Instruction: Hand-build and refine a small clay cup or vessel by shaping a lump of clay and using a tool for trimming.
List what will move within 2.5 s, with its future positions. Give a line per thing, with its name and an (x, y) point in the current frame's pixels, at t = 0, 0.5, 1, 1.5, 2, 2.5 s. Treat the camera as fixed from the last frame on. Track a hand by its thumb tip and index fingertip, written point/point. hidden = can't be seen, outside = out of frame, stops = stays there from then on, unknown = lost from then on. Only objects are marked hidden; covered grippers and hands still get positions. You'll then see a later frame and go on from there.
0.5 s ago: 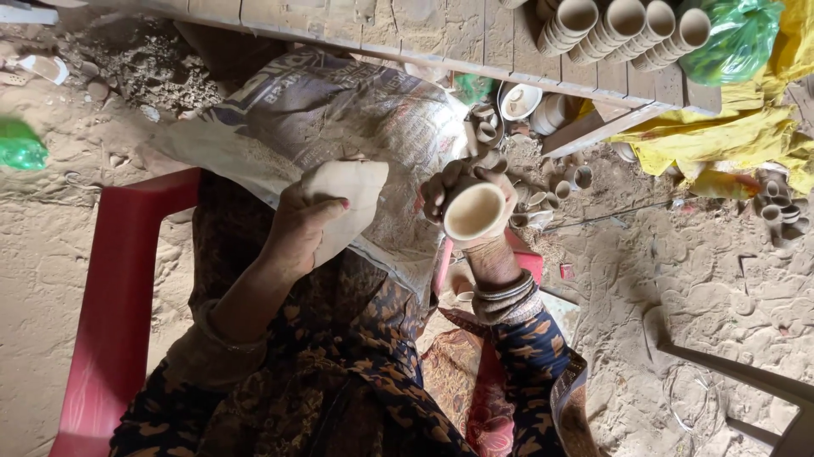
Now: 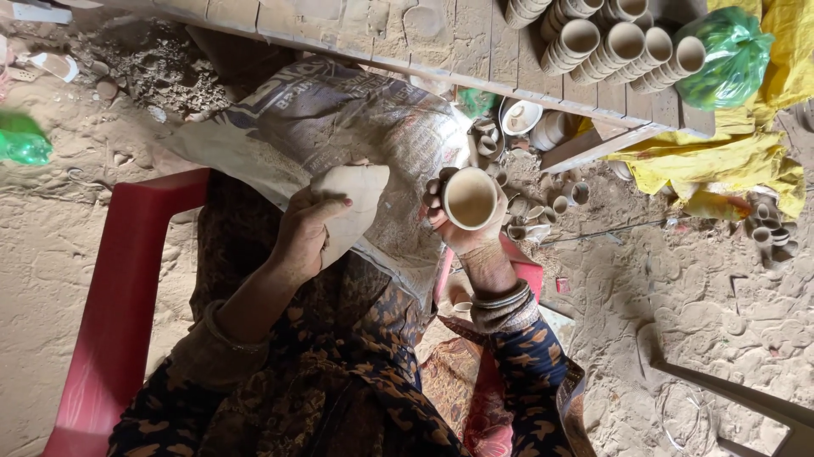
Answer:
flat beige scraping tool: (350, 208) (342, 205) (342, 207) (391, 220) (398, 214) (392, 188)
left hand: (344, 204)/(353, 179) (340, 199)/(351, 169) (341, 198)/(352, 168) (425, 222)/(429, 203) (435, 226)/(439, 193) (408, 192)/(414, 163)

